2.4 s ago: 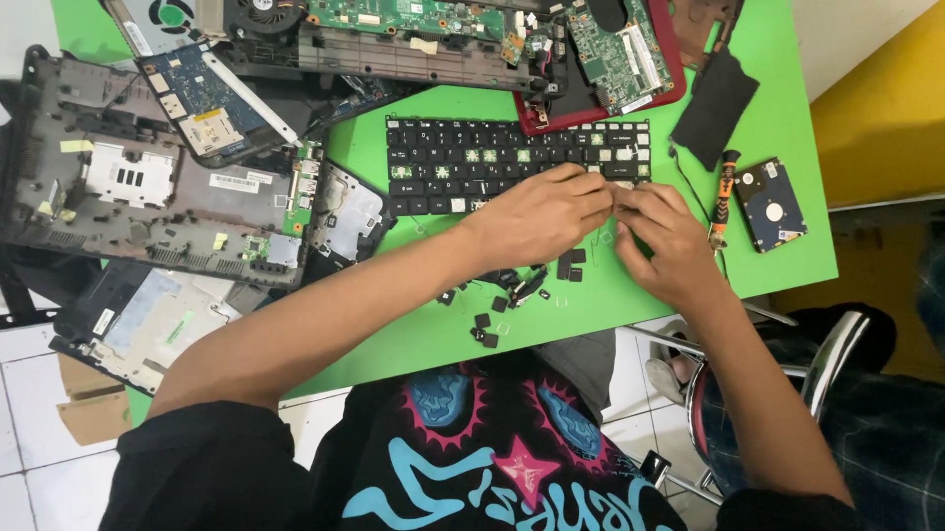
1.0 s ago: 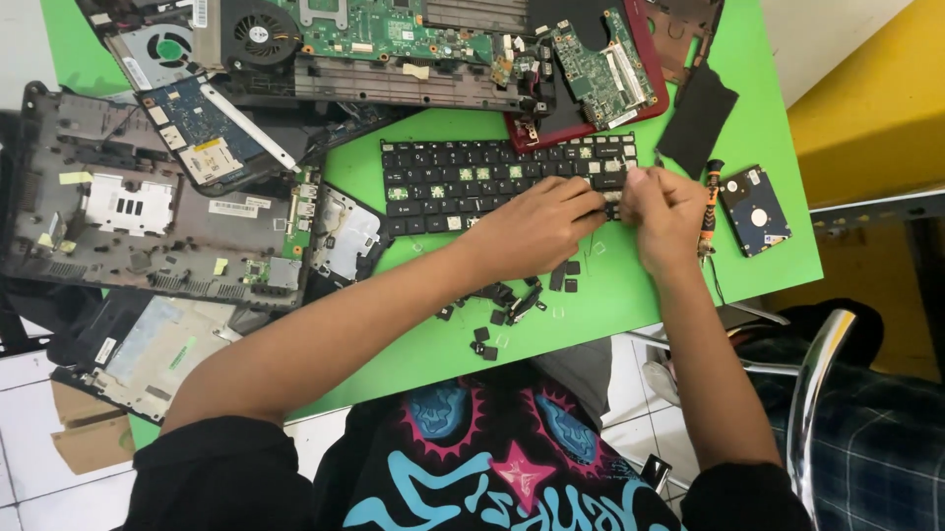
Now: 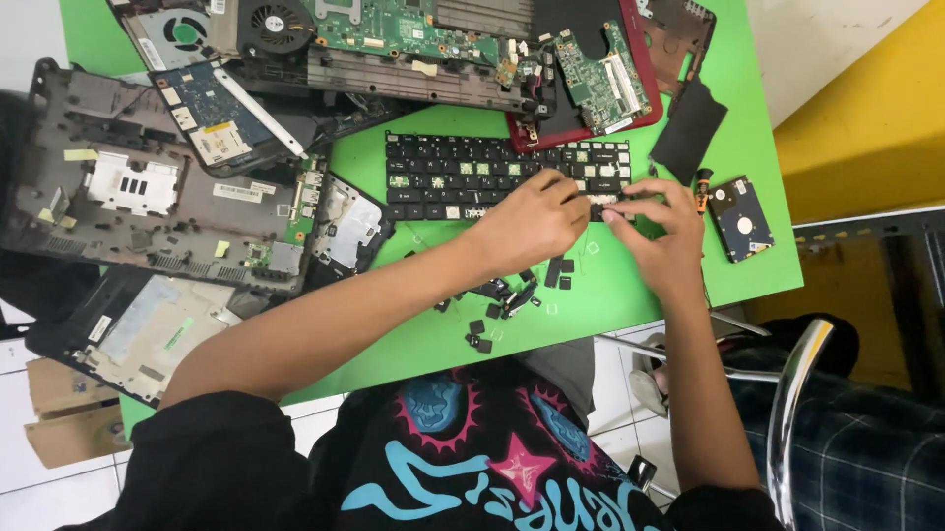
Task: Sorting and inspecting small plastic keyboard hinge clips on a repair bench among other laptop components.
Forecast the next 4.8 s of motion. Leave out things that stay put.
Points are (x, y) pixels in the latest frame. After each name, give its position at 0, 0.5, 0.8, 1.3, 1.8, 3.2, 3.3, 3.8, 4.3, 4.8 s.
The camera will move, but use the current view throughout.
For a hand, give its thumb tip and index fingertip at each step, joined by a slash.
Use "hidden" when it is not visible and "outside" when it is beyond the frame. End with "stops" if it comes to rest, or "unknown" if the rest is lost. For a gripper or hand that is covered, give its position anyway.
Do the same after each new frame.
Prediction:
black laptop keyboard with missing keys: (508, 178) (509, 179) (531, 196) (565, 202) (536, 224) (454, 54) (453, 53) (454, 53) (456, 60) (462, 62)
left hand: (578, 212)/(574, 219) (593, 220)/(586, 225) (596, 248)/(598, 249) (608, 301)/(593, 283) (579, 307)/(547, 357) (523, 158)/(515, 148) (525, 158)/(518, 147) (519, 162)/(511, 157) (530, 161)/(520, 165) (525, 164)/(521, 162)
right hand: (605, 214)/(610, 207) (615, 222)/(635, 179) (631, 242)/(641, 209) (648, 268)/(677, 223) (625, 318)/(647, 272) (545, 148)/(558, 130) (543, 152)/(557, 132) (540, 158)/(554, 138) stops

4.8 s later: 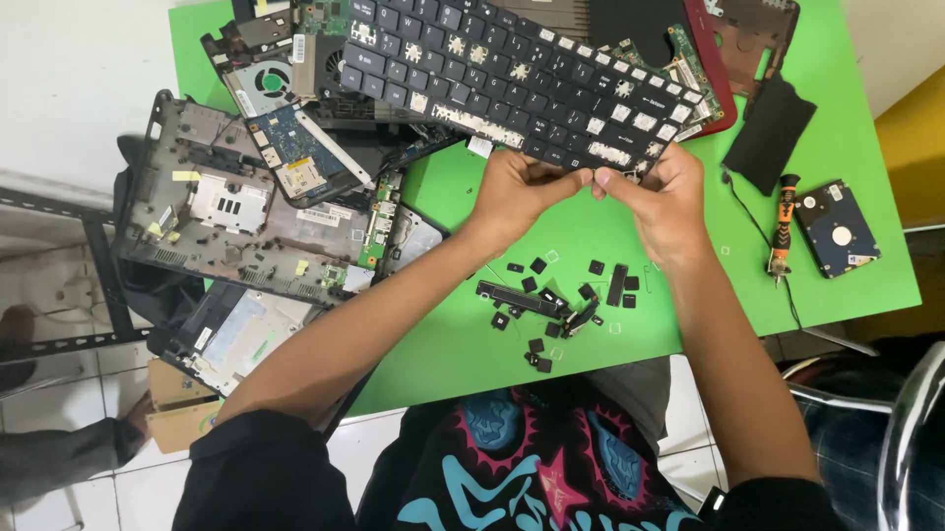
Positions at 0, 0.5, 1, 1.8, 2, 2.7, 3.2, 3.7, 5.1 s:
black laptop keyboard with missing keys: (517, 84) (518, 84) (512, 80) (512, 78) (510, 78) (506, 84) (503, 83) (499, 80) (489, 84)
left hand: (582, 181)/(577, 178) (582, 179)/(574, 185) (585, 172)/(577, 169) (600, 169)/(592, 169) (600, 167)/(588, 171) (595, 161)/(587, 173) (593, 158)/(586, 177) (578, 150)/(584, 172) (564, 145)/(575, 172)
right hand: (598, 175)/(608, 159) (594, 175)/(603, 158) (606, 168)/(605, 149) (601, 167)/(601, 148) (602, 164)/(600, 145) (590, 175)/(601, 145) (588, 179)/(596, 147) (590, 175)/(590, 154) (584, 162)/(623, 107)

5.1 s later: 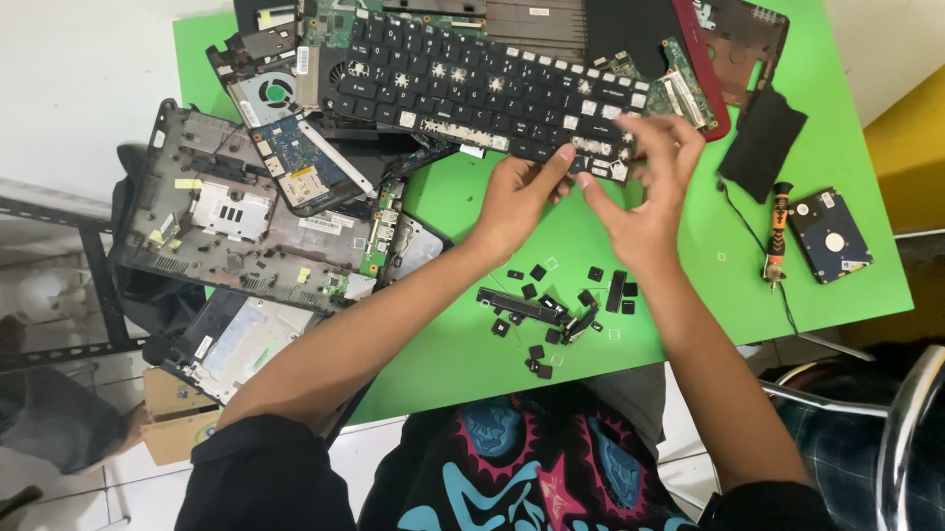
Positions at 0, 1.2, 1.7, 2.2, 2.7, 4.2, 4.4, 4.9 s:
black laptop keyboard with missing keys: (490, 94) (490, 93) (497, 93) (501, 93) (508, 93) (500, 112) stops
left hand: (564, 154)/(574, 180) (578, 169)/(573, 194) (580, 172)/(572, 195) (588, 173)/(579, 193) (590, 172)/(587, 183) (579, 165)/(592, 186) stops
right hand: (584, 170)/(621, 116) (602, 159)/(674, 113) (594, 172)/(599, 152) (590, 179)/(600, 155) (589, 181)/(600, 154) (617, 153)/(639, 123) (613, 164)/(601, 164) (597, 178)/(588, 176)

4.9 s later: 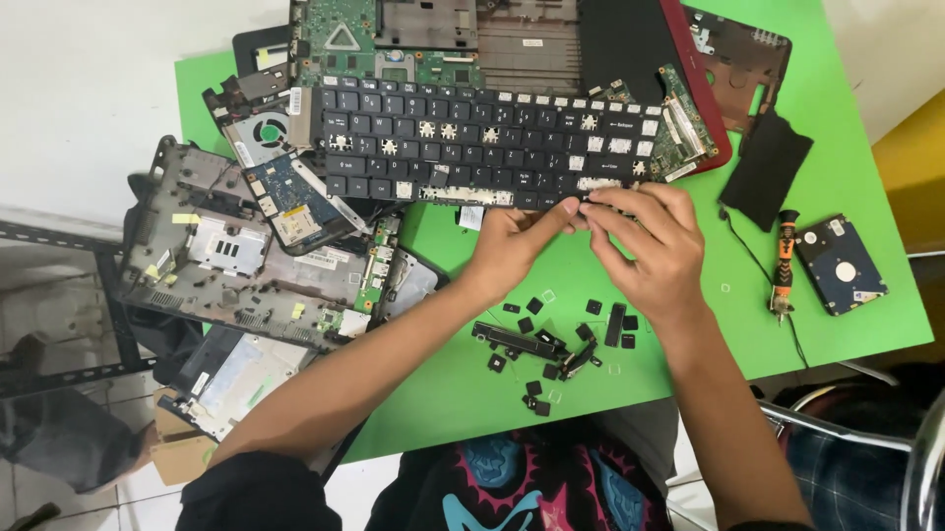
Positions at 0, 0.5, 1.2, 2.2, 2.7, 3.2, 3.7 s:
left hand: (578, 205)/(576, 223) (576, 208)/(573, 220) (586, 218)/(582, 201) (587, 205)/(581, 202) (586, 220)/(584, 210) (597, 207)/(592, 215) (586, 213)/(589, 232)
right hand: (592, 213)/(583, 212) (589, 203)/(590, 194) (590, 205)/(593, 195) (615, 201)/(637, 170) (602, 215)/(622, 177) (606, 204)/(621, 179) (611, 210)/(616, 179)

